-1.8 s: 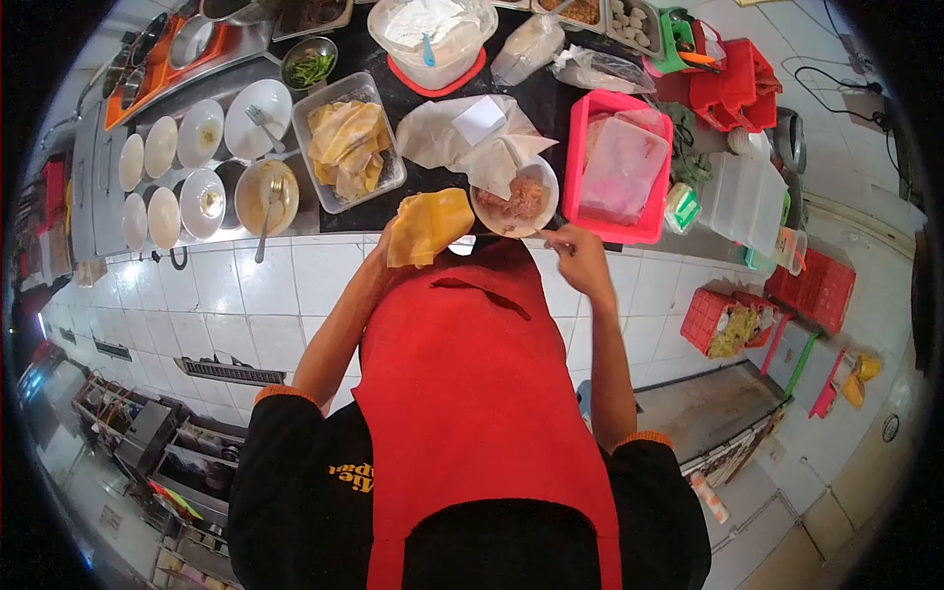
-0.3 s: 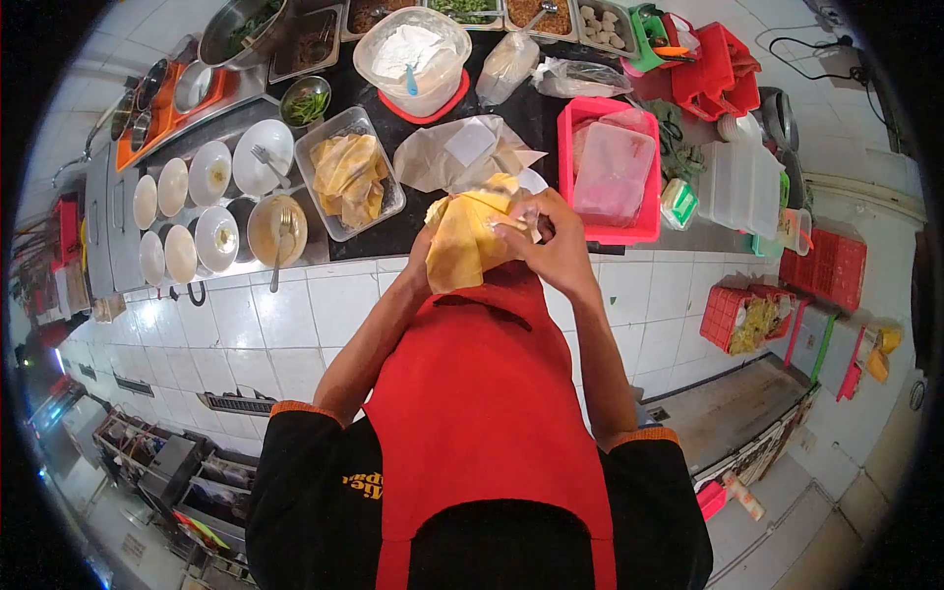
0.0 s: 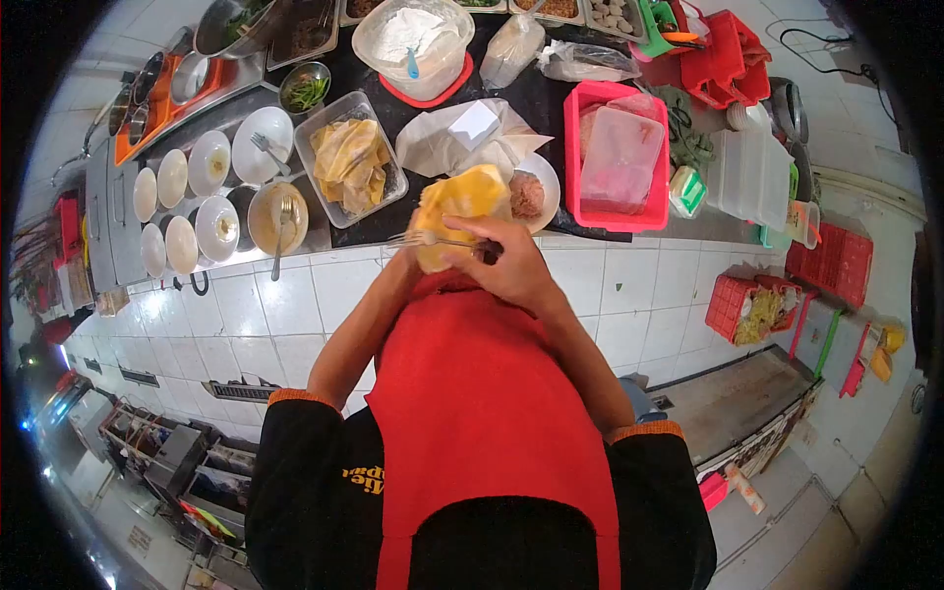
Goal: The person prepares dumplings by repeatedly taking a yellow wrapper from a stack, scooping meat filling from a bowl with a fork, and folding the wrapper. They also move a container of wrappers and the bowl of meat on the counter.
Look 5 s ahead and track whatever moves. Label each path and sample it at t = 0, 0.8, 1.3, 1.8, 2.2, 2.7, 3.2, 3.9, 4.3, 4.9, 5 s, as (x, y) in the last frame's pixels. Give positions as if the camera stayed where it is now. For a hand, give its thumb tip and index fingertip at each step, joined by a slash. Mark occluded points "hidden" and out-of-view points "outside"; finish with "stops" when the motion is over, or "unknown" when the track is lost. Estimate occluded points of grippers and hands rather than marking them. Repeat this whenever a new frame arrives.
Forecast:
stack of yellow wrappers: (465, 211) (454, 234) (456, 233) (449, 233) (453, 214) (477, 205) (464, 193) (446, 221) (458, 235) (451, 220) (447, 216)
metal fork with dark handle: (445, 242) (533, 224) (522, 226) (515, 233) (516, 204) (548, 196) (554, 196) (548, 213) (550, 214) (548, 230) (545, 229)
left hand: (432, 192)/(468, 189) (443, 210)/(466, 213) (443, 210)/(467, 211) (435, 214)/(459, 212) (448, 217)/(466, 191) (439, 180)/(469, 179) (427, 172)/(470, 162) (430, 204)/(454, 198) (446, 206)/(472, 215) (433, 197)/(455, 198) (429, 192)/(453, 194)
right hand: (465, 253)/(462, 224) (549, 238)/(544, 231) (537, 241)/(531, 227) (534, 240)/(521, 224) (538, 219)/(525, 197) (567, 213)/(551, 195) (573, 216)/(567, 194) (561, 230)/(552, 215) (567, 234)/(562, 226) (569, 239)/(554, 228) (562, 242)/(547, 229)

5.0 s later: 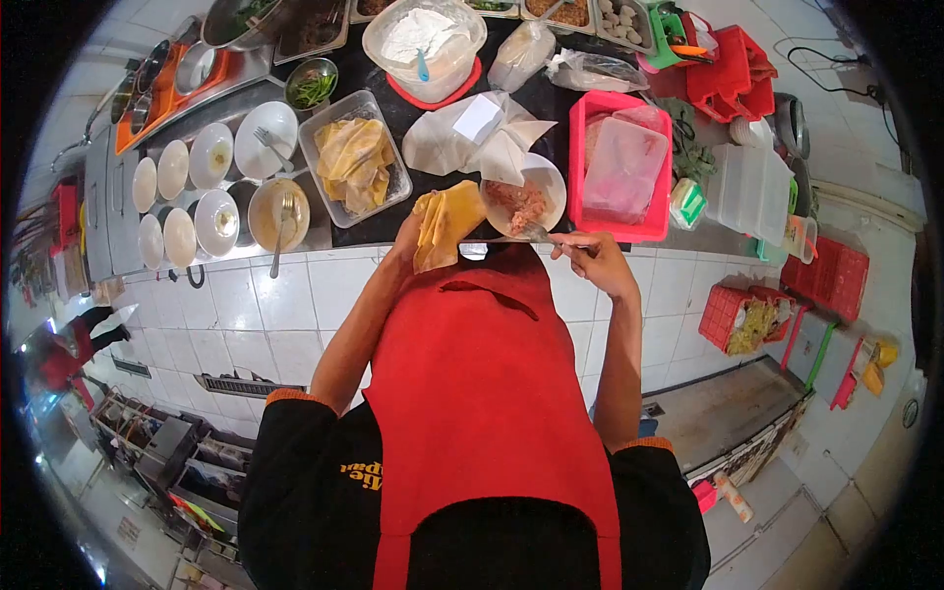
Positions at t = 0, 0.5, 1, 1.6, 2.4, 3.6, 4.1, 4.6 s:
stack of yellow wrappers: (450, 220) (463, 209) (468, 210) (477, 207) (465, 242) (460, 238) (475, 218) (472, 205)
metal fork with dark handle: (547, 237) (539, 202) (549, 219) (492, 206) (548, 228) (548, 236) (531, 213) (540, 198)
left hand: (433, 196)/(456, 198) (466, 219)/(473, 190) (428, 184)/(472, 178) (451, 189)/(479, 183) (456, 213)/(481, 222) (446, 210)/(472, 219) (450, 187)/(479, 192) (473, 216)/(486, 183)
right hand: (564, 251)/(549, 237) (563, 221)/(550, 204) (564, 226)/(544, 204) (496, 224)/(505, 207) (557, 246)/(548, 234) (570, 250)/(559, 231) (507, 226)/(515, 216) (548, 212)/(542, 190)

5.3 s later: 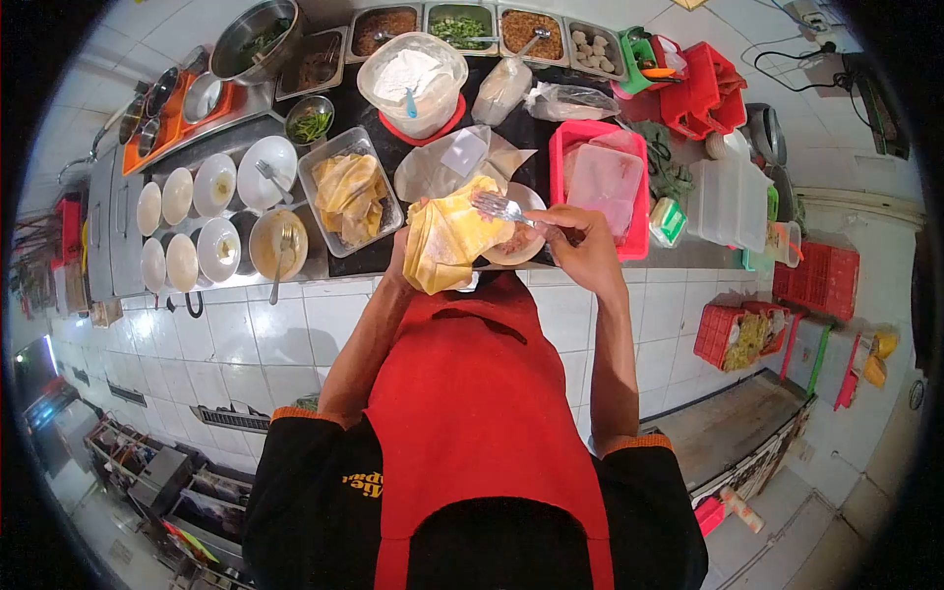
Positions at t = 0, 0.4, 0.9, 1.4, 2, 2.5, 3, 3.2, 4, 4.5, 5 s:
stack of yellow wrappers: (459, 230) (432, 217) (461, 231) (449, 272) (451, 268) (449, 267) (450, 243) (437, 231) (432, 224) (452, 235) (447, 269)
metal fork with dark handle: (524, 218) (513, 213) (451, 234) (529, 254) (527, 253) (513, 265) (507, 236) (539, 233) (522, 221) (436, 272) (534, 258)
left hand: (417, 200)/(463, 202) (385, 202)/(430, 181) (434, 209)/(472, 210) (433, 247)/(459, 256) (433, 239)/(464, 249) (435, 240)/(461, 253) (423, 222)/(451, 215) (401, 209)/(437, 202) (384, 208)/(433, 191) (415, 223)/(446, 217) (430, 249)/(453, 252)
right hand: (544, 229)/(529, 216) (530, 225)/(522, 211) (463, 261)/(473, 246) (541, 270)/(535, 259) (538, 270)/(532, 259) (529, 272)/(519, 262) (521, 250)/(512, 233) (547, 247)/(537, 231) (539, 240)/(527, 222) (457, 286)/(453, 260) (547, 268)/(542, 262)

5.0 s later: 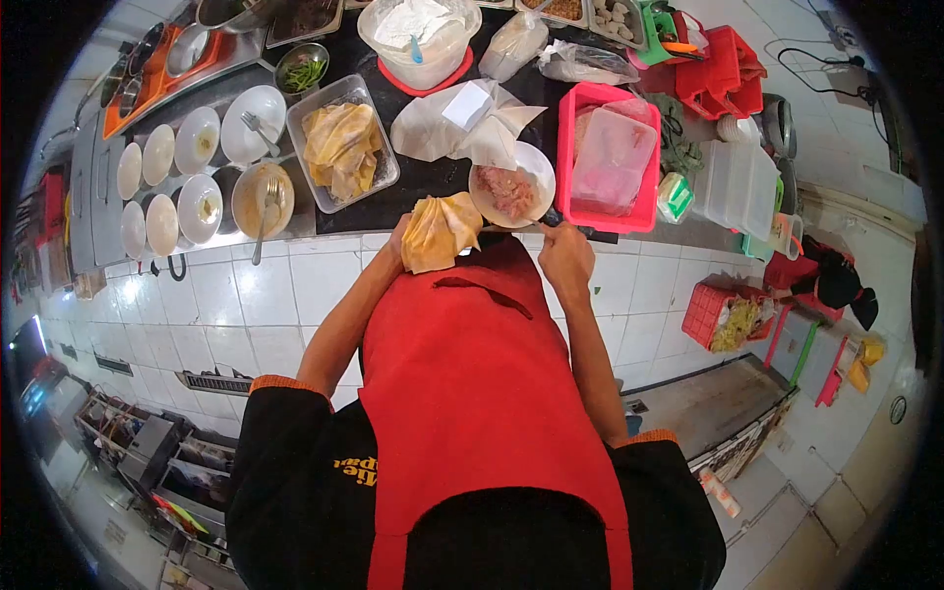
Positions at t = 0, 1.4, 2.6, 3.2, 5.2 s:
stack of yellow wrappers: (444, 229) (441, 224) (456, 180) stops
metal fork with dark handle: (538, 221) (537, 218) (533, 178) (551, 160) (563, 180)
left hand: (427, 206)/(451, 210) (427, 192)/(460, 205) (400, 153)/(454, 144) (414, 154)/(467, 149) (407, 148)/(464, 146)
right hand: (552, 233)/(547, 227) (547, 232)/(542, 221) (546, 185)/(536, 169) (579, 182)/(561, 159) (574, 202)/(573, 183)

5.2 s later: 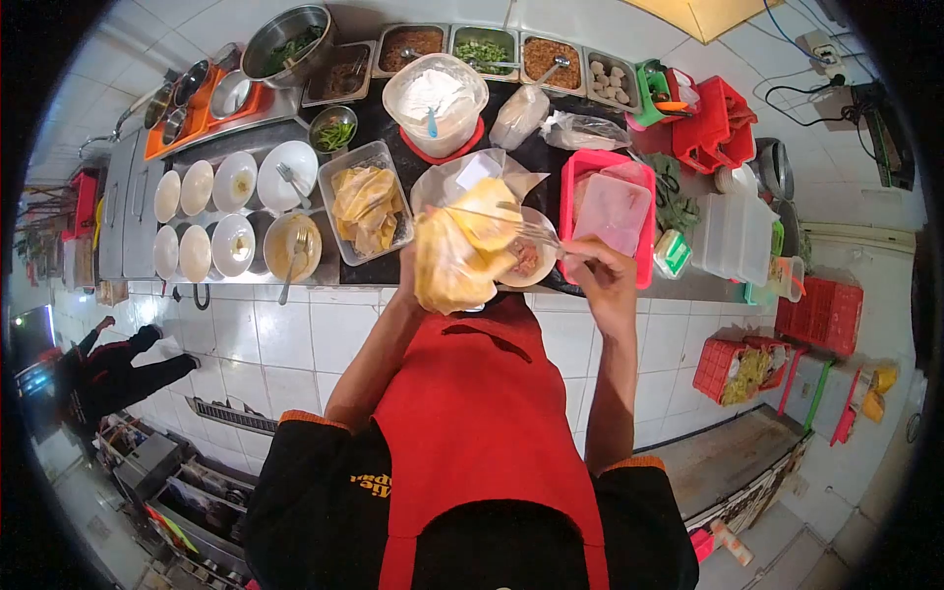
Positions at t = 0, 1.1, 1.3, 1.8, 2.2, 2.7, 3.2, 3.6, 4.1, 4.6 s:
stack of yellow wrappers: (465, 243) (285, 264) (283, 275) (475, 289) (480, 288) (475, 292) (477, 257) (489, 258) (480, 237) (492, 242)
metal fork with dark handle: (550, 242) (392, 196) (478, 196) (530, 276) (533, 275) (529, 287) (536, 258) (546, 256) (551, 257) (485, 241)
left hand: (421, 213)/(470, 212) (259, 278)/(270, 250) (259, 285)/(275, 252) (470, 267)/(480, 273) (477, 266)/(488, 269) (470, 269)/(485, 274) (457, 242)/(483, 238) (474, 243)/(494, 237) (451, 211)/(489, 208) (478, 240)/(489, 232)
right hand: (560, 261)/(559, 244) (380, 199)/(393, 168) (476, 199)/(472, 188) (539, 287)/(534, 277) (535, 284)/(530, 276) (543, 295)/(530, 282) (558, 279)/(550, 263) (568, 274)/(550, 255) (571, 274)/(560, 256) (489, 272)/(501, 255)

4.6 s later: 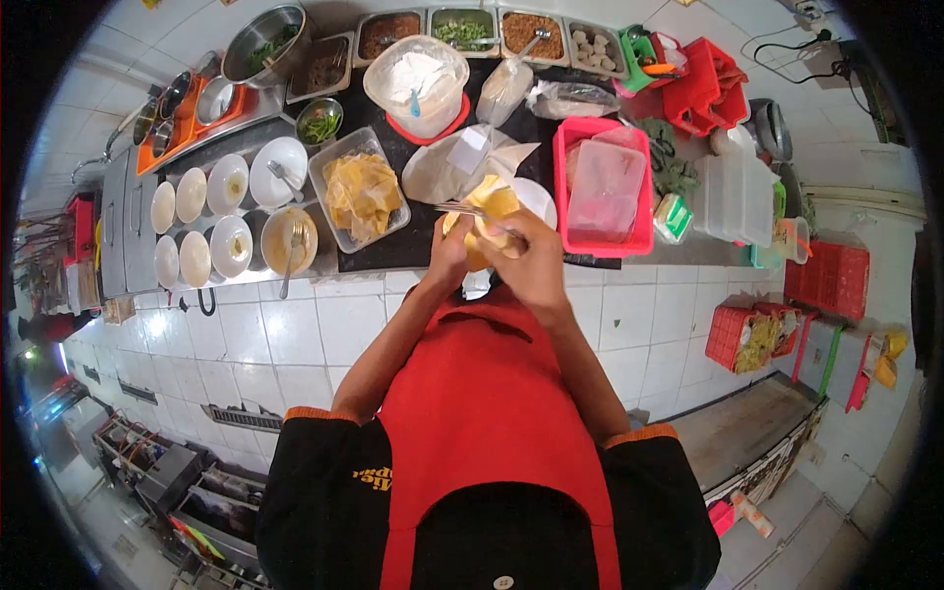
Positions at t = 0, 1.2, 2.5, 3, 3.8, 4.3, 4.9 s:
stack of yellow wrappers: (484, 214) (453, 214) (459, 259) (460, 233) (450, 217) (469, 229) (456, 261)
metal fork with dark handle: (475, 212) (493, 213) (539, 254) (538, 228) (514, 218) (476, 216) (542, 244)
left hand: (470, 214)/(481, 206) (429, 191)/(441, 196) (478, 261)/(472, 253) (469, 235)/(479, 214) (430, 201)/(453, 190) (485, 240)/(484, 221) (474, 267)/(474, 262)
right hand: (481, 243)/(492, 225) (478, 227)/(483, 219) (563, 261)/(558, 256) (552, 237)/(540, 228) (532, 229)/(522, 215) (478, 240)/(487, 222) (558, 251)/(553, 245)

